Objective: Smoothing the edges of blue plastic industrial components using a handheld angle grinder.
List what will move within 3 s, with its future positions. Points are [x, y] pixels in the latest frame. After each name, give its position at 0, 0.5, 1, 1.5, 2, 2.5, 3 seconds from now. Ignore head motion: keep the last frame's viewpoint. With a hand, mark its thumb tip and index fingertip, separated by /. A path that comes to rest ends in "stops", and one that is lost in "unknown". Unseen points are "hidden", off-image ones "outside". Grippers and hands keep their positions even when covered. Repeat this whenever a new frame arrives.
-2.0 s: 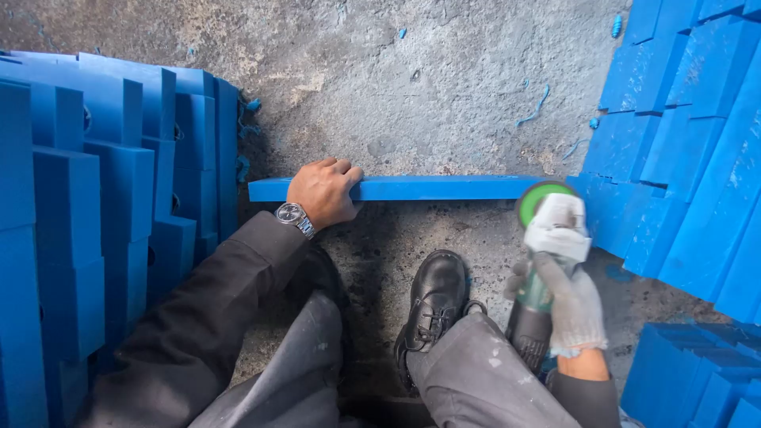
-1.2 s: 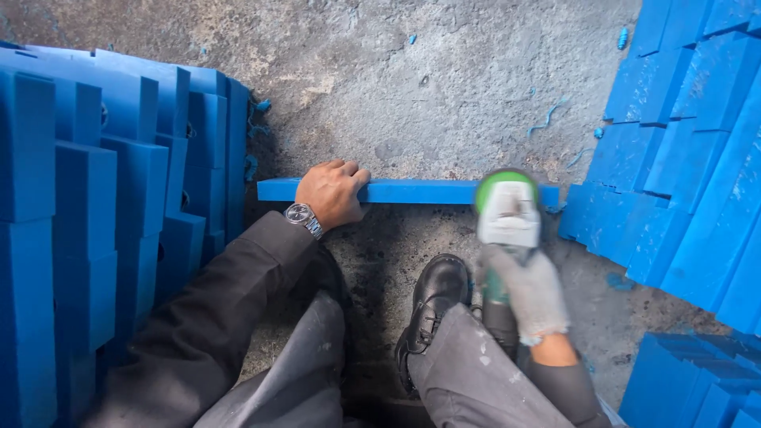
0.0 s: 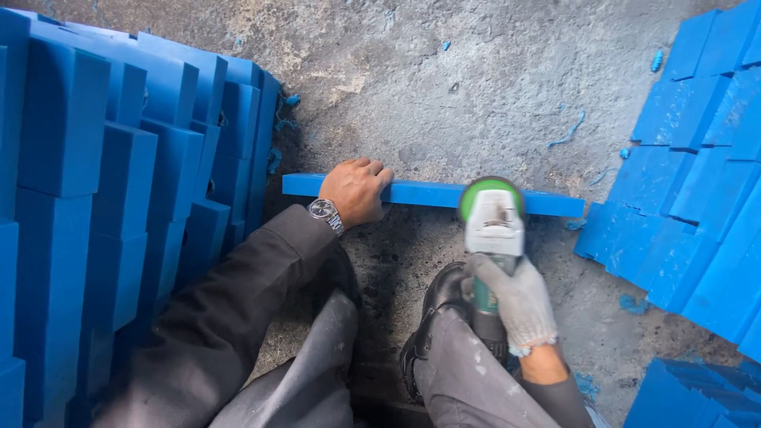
angle grinder with green disc: [492, 250] [450, 228] [428, 228] [554, 264] [474, 237] [446, 234] [402, 228]
blue plastic plank: [433, 195] [424, 189] [431, 183] [449, 192] [485, 187] [482, 184] [478, 182]
left hand: [385, 203]/[381, 180] [337, 184]/[340, 170] [342, 189]/[341, 163] [335, 190]/[330, 173] [333, 210]/[350, 180] [344, 201]/[347, 179] [344, 199]/[345, 176]
right hand: [457, 261]/[473, 260] [412, 242]/[435, 239] [398, 248]/[420, 238] [551, 267]/[541, 248] [460, 251]/[461, 247] [416, 249]/[435, 241] [369, 250]/[400, 233]

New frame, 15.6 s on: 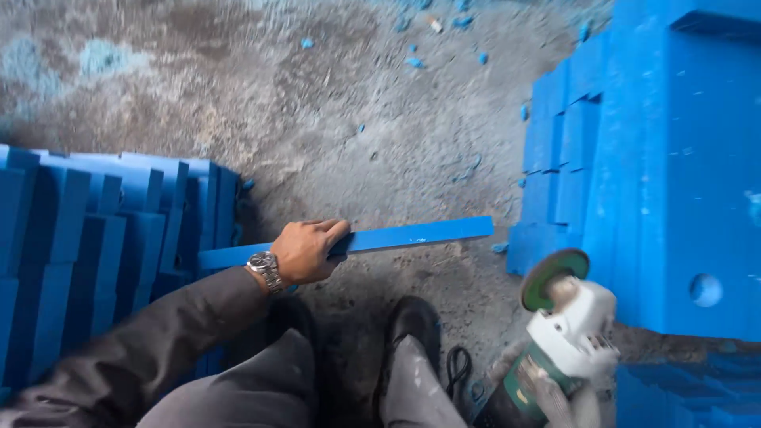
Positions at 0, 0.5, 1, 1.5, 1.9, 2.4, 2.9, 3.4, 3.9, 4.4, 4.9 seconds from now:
angle grinder with green disc: [559, 351] [495, 303] [494, 299] [433, 291] [458, 294] [470, 294] [474, 304] [471, 287] [443, 283] [458, 276] [310, 276]
blue plastic plank: [354, 243] [344, 247] [340, 246] [336, 246] [338, 247] [337, 247] [352, 249] [398, 236] [395, 240] [391, 237] [397, 232]
left hand: [334, 257]/[343, 229] [325, 252]/[337, 233] [318, 248]/[317, 232] [313, 249]/[317, 230] [315, 250]/[315, 233] [315, 252]/[315, 233] [293, 256]/[298, 236] [327, 252]/[336, 230] [283, 258]/[286, 235] [280, 256]/[285, 234] [288, 247]/[286, 230]
right hand: [531, 378]/[542, 331] [473, 326]/[489, 313] [472, 315]/[492, 310] [415, 317]/[443, 305] [427, 313]/[457, 306] [443, 314]/[463, 306] [456, 326]/[466, 316] [464, 331]/[462, 299] [429, 320]/[436, 291] [443, 313]/[450, 288] [309, 315]/[328, 272]

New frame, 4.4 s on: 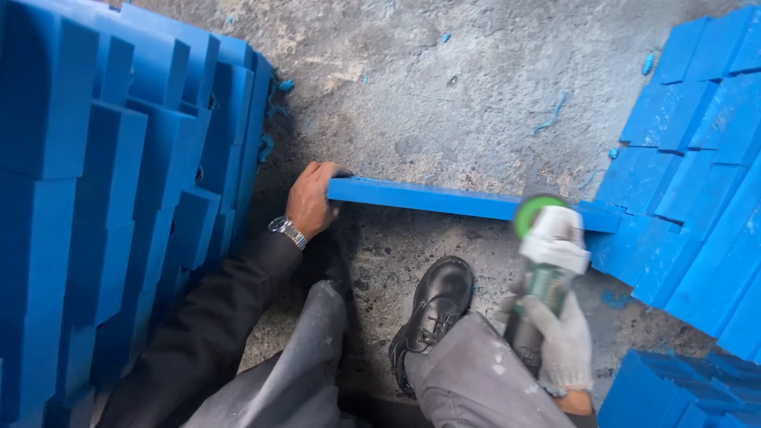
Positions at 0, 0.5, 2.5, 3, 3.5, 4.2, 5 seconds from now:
angle grinder with green disc: [549, 269] [385, 236] hidden [629, 289] [557, 261] [588, 270] [638, 281]
blue plastic plank: [471, 204] [479, 200] [550, 23] [534, 35] [528, 38] [543, 39] [544, 39]
left hand: [336, 196]/[348, 174] [343, 188]/[347, 168] [479, 115]/[548, 58] [466, 120]/[519, 58] [505, 130]/[541, 80] [513, 135]/[582, 88] [493, 119]/[560, 67]
right hand: [526, 306]/[532, 277] [384, 283]/[402, 233] unknown

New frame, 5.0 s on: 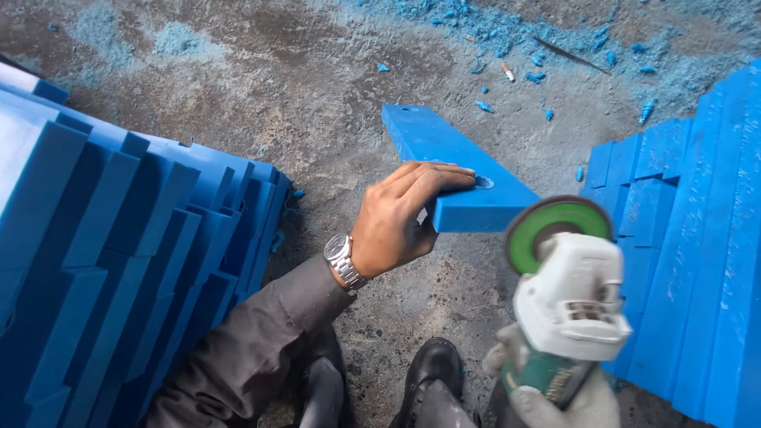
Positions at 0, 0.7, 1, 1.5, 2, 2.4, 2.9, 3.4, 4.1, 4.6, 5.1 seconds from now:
angle grinder with green disc: [566, 323] [590, 317] [576, 332] [600, 329] [577, 342] [568, 344] [547, 345] [542, 337] [515, 329] [474, 326] [448, 330]
blue plastic plank: [458, 164] [460, 157] [456, 165] [442, 184] [442, 211] [420, 230] [419, 270] [400, 272] stops
left hand: [438, 208]/[466, 179] [438, 202]/[454, 172] [442, 194]/[463, 183] [445, 243]/[457, 238] [438, 299]/[457, 295] [436, 262]/[430, 259] [382, 264]/[397, 246] [361, 272]/[367, 255] [370, 277]/[363, 259] [360, 270]/[363, 256] [358, 272]/[363, 258]
right hand: [515, 396]/[552, 309] [541, 376]/[570, 306] [531, 380]/[554, 311] [567, 390]/[563, 327] [555, 385]/[556, 344] [550, 394]/[545, 355] [526, 384]/[536, 354] [523, 369]/[535, 345] [480, 352]/[500, 338] [460, 365]/[472, 341] [440, 373]/[457, 341]

